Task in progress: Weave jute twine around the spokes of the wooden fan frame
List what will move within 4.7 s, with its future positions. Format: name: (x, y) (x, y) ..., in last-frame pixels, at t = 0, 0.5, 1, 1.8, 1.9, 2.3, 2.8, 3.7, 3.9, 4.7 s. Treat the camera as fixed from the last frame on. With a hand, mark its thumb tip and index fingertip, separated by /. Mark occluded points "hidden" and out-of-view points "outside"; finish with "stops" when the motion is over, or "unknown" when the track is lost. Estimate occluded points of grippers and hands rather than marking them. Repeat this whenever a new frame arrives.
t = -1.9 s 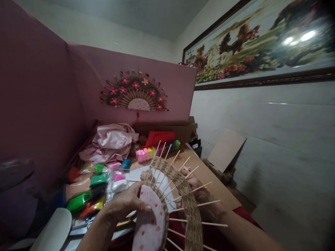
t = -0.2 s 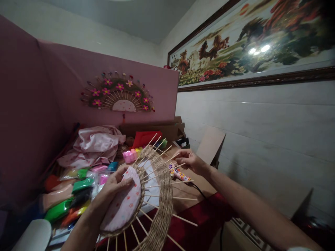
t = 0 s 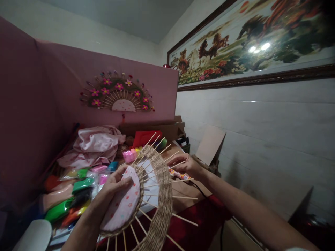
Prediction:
wooden fan frame with woven jute and pink dotted center: (144, 197) (144, 195) (143, 193) (144, 194) (144, 194) (142, 192) (142, 191) (138, 189) (137, 188) (135, 187)
jute twine: (169, 165) (177, 159) (175, 168) (174, 174) (173, 174) (169, 175) (176, 174) (171, 189) (169, 192) (175, 182)
left hand: (134, 180)/(136, 170) (134, 177)/(134, 168) (133, 177)/(132, 166) (133, 176)/(132, 168) (133, 177)/(132, 168) (132, 175)/(131, 167) (132, 175)/(130, 167) (127, 174)/(126, 167) (128, 173)/(126, 166) (124, 172)/(121, 165)
right hand: (172, 169)/(168, 165) (181, 161)/(178, 163) (181, 170)/(177, 169) (182, 179)/(173, 176) (183, 181)/(172, 177) (179, 182)/(170, 176) (183, 178)/(177, 176) (180, 192)/(173, 190) (177, 198)/(170, 194) (184, 186)/(177, 184)

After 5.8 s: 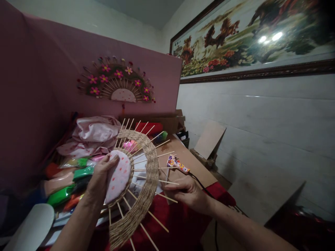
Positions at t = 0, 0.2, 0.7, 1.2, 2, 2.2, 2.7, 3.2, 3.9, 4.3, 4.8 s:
wooden fan frame with woven jute and pink dotted center: (133, 175) (134, 174) (131, 172) (133, 172) (131, 172) (132, 172) (130, 171) (125, 167) (128, 167) stops
jute twine: (163, 187) (162, 188) (171, 183) (162, 192) (157, 188) (156, 190) (156, 189) (158, 192) (155, 200) (151, 201) (148, 210)
left hand: (121, 159)/(118, 155) (121, 159)/(118, 155) (117, 157)/(114, 152) (118, 157)/(115, 153) (116, 157)/(115, 155) (117, 157)/(115, 155) (114, 157)/(112, 154) (109, 157)/(107, 155) (110, 157)/(108, 154) (110, 158)/(109, 155) (113, 158)/(112, 154)
right hand: (170, 196)/(162, 191) (166, 195)/(159, 189) (178, 188)/(171, 187) (171, 204)/(160, 195) (166, 197)/(156, 189) (163, 198)/(153, 191) (165, 199)/(155, 192) (167, 205)/(158, 199) (166, 218)/(152, 210) (162, 218)/(147, 213) (157, 221)/(145, 224)

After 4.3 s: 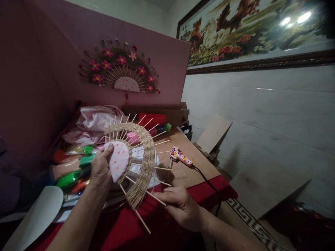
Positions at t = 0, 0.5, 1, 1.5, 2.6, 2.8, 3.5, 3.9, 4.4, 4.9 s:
jute twine: (154, 190) (151, 198) (158, 188) (159, 163) (154, 176) (153, 178) (154, 177) (154, 179) (156, 182) (159, 184)
right hand: (165, 205)/(150, 200) (159, 208)/(148, 210) (160, 194)/(152, 193) (160, 168)/(157, 161) (160, 189)/(150, 179) (160, 191)/(150, 180) (163, 190)/(151, 179) (159, 187)/(149, 183) (160, 191)/(150, 181) (166, 201)/(157, 191)

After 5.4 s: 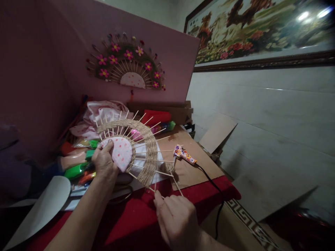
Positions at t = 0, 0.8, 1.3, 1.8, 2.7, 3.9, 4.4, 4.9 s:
wooden fan frame with woven jute and pink dotted center: (131, 146) (129, 144) (126, 144) (124, 144) (129, 139) (140, 136) stops
jute twine: (156, 188) (148, 186) (145, 183) (147, 182) (152, 173) (154, 170) (156, 170) (158, 171)
right hand: (160, 205)/(155, 192) (152, 204)/(145, 190) (152, 203)/(143, 187) (154, 197)/(145, 185) (155, 183)/(149, 179) (156, 174)/(147, 170) unknown

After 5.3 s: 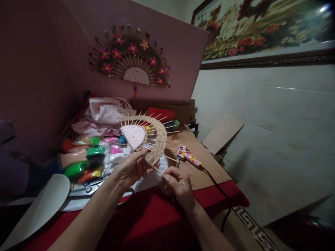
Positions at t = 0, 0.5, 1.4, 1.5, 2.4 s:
jute twine: (163, 174) (160, 179) (158, 174) (158, 174) (163, 165)
right hand: (165, 175)/(164, 181) (163, 181)/(161, 187) (158, 177)/(162, 188) (156, 177)/(162, 189) (164, 164)/(161, 168)

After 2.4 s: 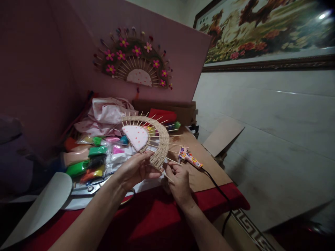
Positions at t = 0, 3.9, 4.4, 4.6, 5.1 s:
wooden fan frame with woven jute and pink dotted center: (148, 135) (149, 187) (149, 185) stops
jute twine: (165, 166) hidden (119, 145) (124, 139) (119, 140)
right hand: (166, 165)/(162, 169) (159, 166)/(152, 162) (160, 164)/(152, 159) (160, 163)/(153, 159) (161, 162)/(155, 158)

